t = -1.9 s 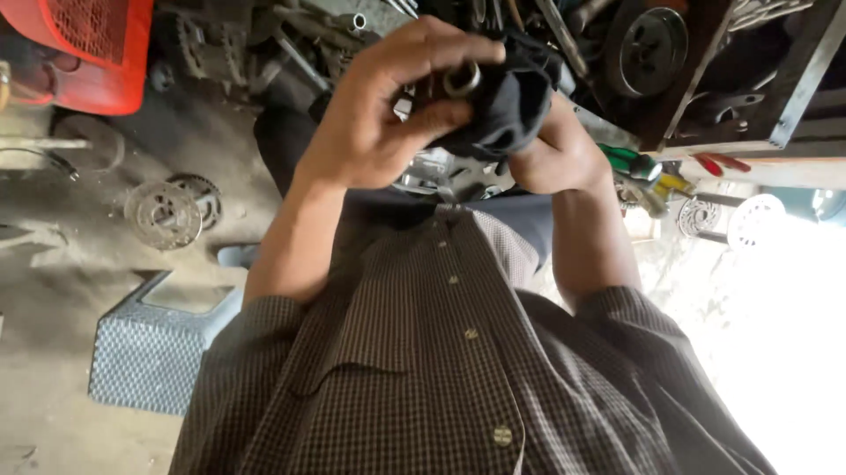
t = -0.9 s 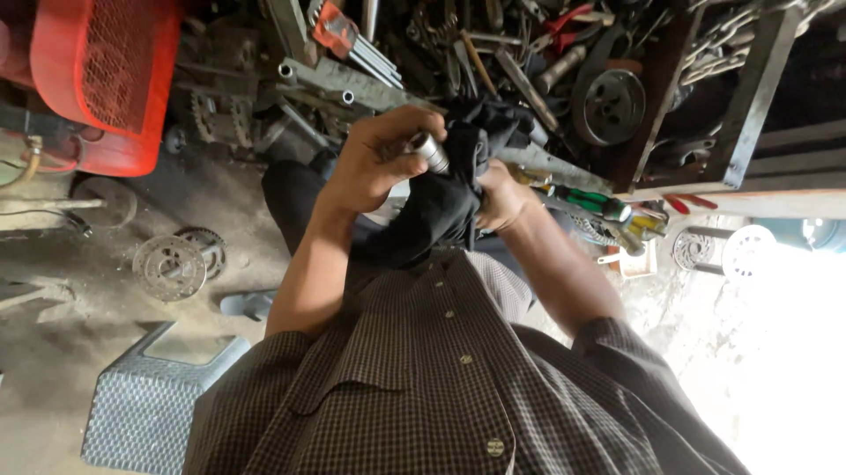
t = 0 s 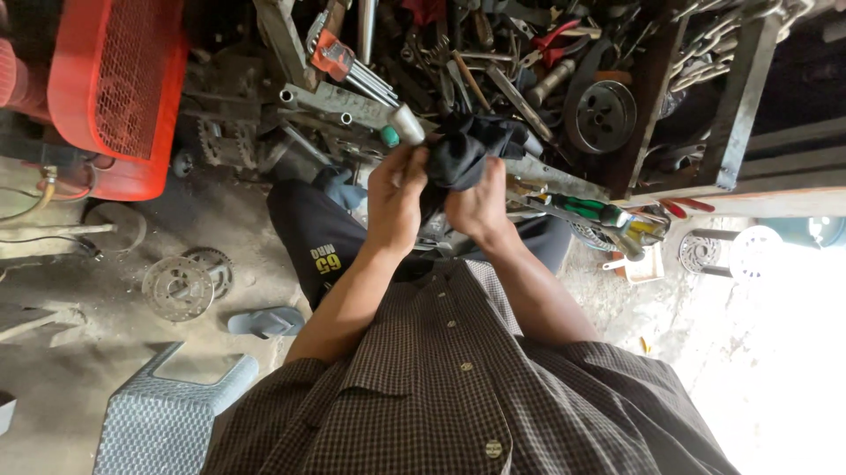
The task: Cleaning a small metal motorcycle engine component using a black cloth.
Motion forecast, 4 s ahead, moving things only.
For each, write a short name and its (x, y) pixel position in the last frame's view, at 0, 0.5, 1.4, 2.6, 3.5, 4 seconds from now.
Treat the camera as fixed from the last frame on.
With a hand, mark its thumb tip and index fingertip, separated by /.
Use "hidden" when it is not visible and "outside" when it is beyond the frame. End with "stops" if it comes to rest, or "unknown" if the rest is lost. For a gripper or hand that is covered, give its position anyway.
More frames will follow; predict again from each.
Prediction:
black cloth: (468, 153) (548, 112) (401, 150) (412, 141) (395, 156) (398, 161)
small cylindrical metal engine component: (408, 129) (392, 148) hidden hidden hidden hidden
left hand: (423, 158)/(433, 140) (385, 157)/(376, 139) (406, 180)/(395, 173) (367, 177)/(360, 192) (391, 180)/(388, 205) (409, 198)/(400, 207)
right hand: (446, 164)/(428, 158) (634, 110)/(595, 69) (423, 152)/(434, 167) (395, 199)/(414, 184) (408, 169)/(430, 169) (418, 166)/(445, 174)

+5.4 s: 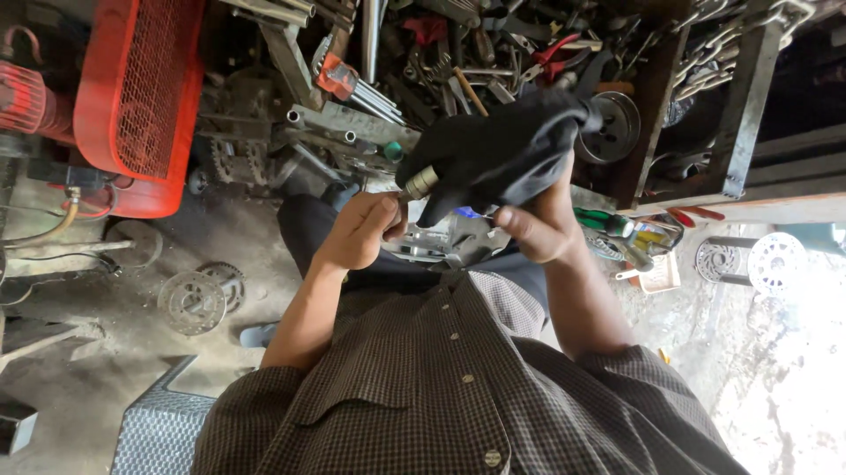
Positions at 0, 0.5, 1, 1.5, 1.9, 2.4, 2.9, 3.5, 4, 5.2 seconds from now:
black cloth: (500, 152) (500, 154) (477, 167) (467, 174) (473, 189) (465, 212) (465, 228) (468, 265) (518, 180) (551, 160)
small cylindrical metal engine component: (418, 186) (418, 179) (413, 181) (405, 195) (404, 204) (411, 233) (411, 255) (388, 284) (413, 216) (424, 184)
left hand: (391, 199)/(382, 228) (390, 195)/(385, 225) (392, 192)/(388, 221) (389, 195)/(379, 227) (397, 212)/(392, 203) (398, 239)/(397, 240) (407, 270)/(399, 265) (398, 268)/(389, 302) (408, 224)/(426, 213) (434, 209)/(433, 175)
right hand: (501, 219)/(538, 122) (480, 214)/(530, 143) (456, 245)/(465, 187) (454, 244)/(463, 196) (475, 237)/(472, 223) (471, 268)/(453, 263) (472, 298)/(444, 269) (482, 288)/(447, 260) (516, 245)/(533, 170) (595, 245)/(594, 137)

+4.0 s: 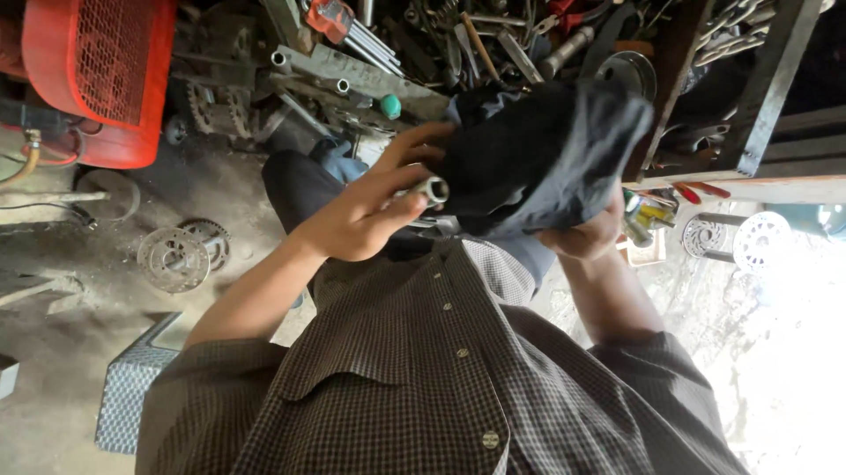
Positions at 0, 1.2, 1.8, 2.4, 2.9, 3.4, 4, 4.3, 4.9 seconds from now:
black cloth: (542, 158) (578, 138) (525, 167) (497, 170) (484, 157) (492, 168) (456, 178) (445, 187) (455, 159)
small cylindrical metal engine component: (428, 193) (439, 158) (444, 174) (433, 180) hidden hidden hidden hidden hidden
left hand: (424, 201)/(441, 190) (448, 186)/(449, 149) (448, 197)/(440, 161) (436, 196)/(448, 171) (442, 185)/(444, 169) (423, 203)/(436, 166) (416, 196)/(436, 176) (410, 207)/(420, 208) (370, 144)/(411, 136)
right hand: (534, 229)/(561, 148) (619, 232)/(627, 114) (522, 284)/(506, 247) (490, 238)/(475, 189) (504, 181)/(503, 113) (482, 231)/(499, 184) (474, 253)/(469, 255) (477, 258)/(472, 272) (494, 178)/(509, 154)

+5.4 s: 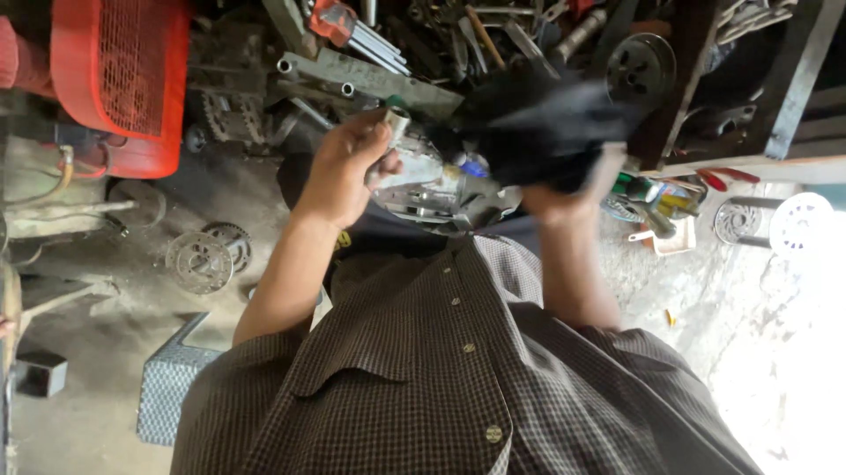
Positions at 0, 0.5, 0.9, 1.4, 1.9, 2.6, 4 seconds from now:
black cloth: (542, 129) (465, 115) (473, 148) (481, 128) (470, 168) (452, 135) (480, 148)
small cylindrical metal engine component: (394, 129) (412, 125) (428, 121) (453, 115) (435, 124) (422, 89) (531, 112)
left hand: (383, 127)/(400, 121) (473, 95)/(473, 49) (474, 139)/(490, 92) (472, 133)/(456, 100) (451, 144)/(455, 112) (433, 103)/(434, 69) (461, 150)/(452, 150)
right hand: (592, 119)/(566, 106) (483, 110)/(503, 58) (485, 143)/(479, 141) (475, 157)/(496, 141) (469, 166)/(469, 171) (464, 143)/(463, 117) (485, 155)/(482, 136)

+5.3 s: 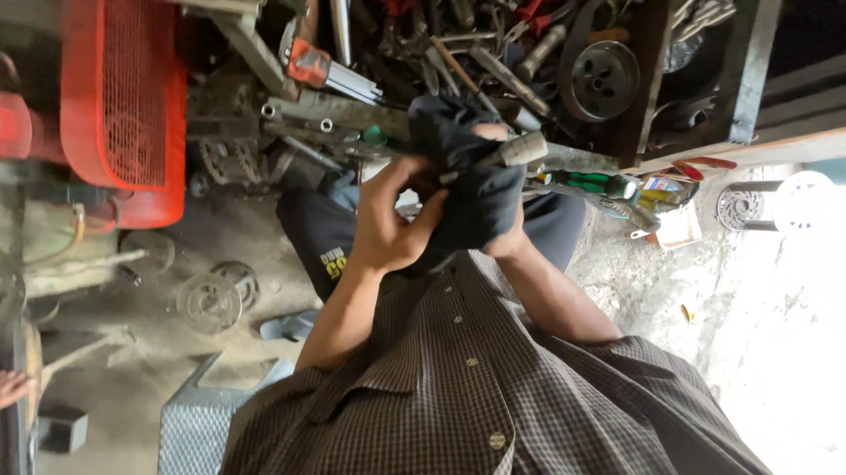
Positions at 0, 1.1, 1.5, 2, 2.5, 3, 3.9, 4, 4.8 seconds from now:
black cloth: (469, 185) (427, 189) (422, 177) (420, 179) (427, 187) (436, 155) (435, 108) (441, 99) (439, 78)
small cylindrical metal engine component: (505, 156) (399, 181) (398, 164) (398, 150) (396, 150) (387, 131) (371, 97) (405, 85) (418, 39)
left hand: (440, 195)/(431, 175) (396, 194)/(402, 168) (403, 175)/(397, 155) (402, 162)/(394, 143) (399, 165)/(392, 141) (396, 187)/(391, 167) (355, 130)/(390, 139) (392, 121)/(410, 126) (406, 121)/(383, 98)
right hand: (462, 168)/(469, 142) (429, 213)/(414, 207) (419, 208)/(406, 190) (417, 199)/(411, 187) (437, 168)/(422, 158) (444, 161)/(448, 155) (465, 104)/(454, 89) (443, 114)/(439, 98) (449, 104)/(438, 85)

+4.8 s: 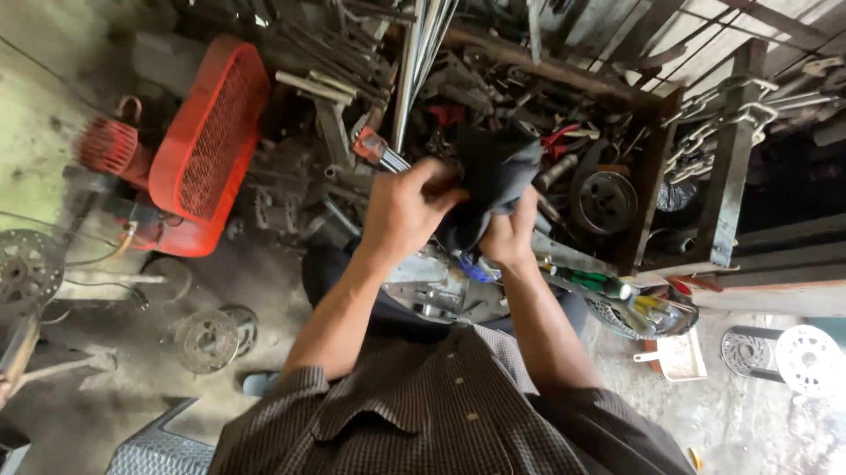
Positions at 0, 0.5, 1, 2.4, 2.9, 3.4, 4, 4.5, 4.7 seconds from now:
black cloth: (492, 174) (499, 170) (494, 161) (515, 195) (444, 208) (492, 191) (504, 173) (401, 213) (436, 197)
small cylindrical metal engine component: (486, 144) (509, 115) (486, 114) (430, 170) (430, 190) (431, 212) (405, 204) (413, 225) (416, 232)
left hand: (465, 195)/(453, 176) (509, 129)/(510, 109) (498, 98)/(488, 84) (421, 185)/(410, 174) (429, 230)/(422, 206) (426, 221)/(415, 204) (394, 217)/(382, 200) (393, 235)/(388, 231) (406, 234)/(407, 233)
right hand: (496, 193)/(490, 178) (510, 175)/(518, 144) (492, 166)/(493, 136) (533, 183)/(532, 175) (425, 234)/(424, 199) (482, 194)/(479, 180) (483, 188)/(499, 159) (392, 228)/(391, 201) (441, 197)/(436, 187)

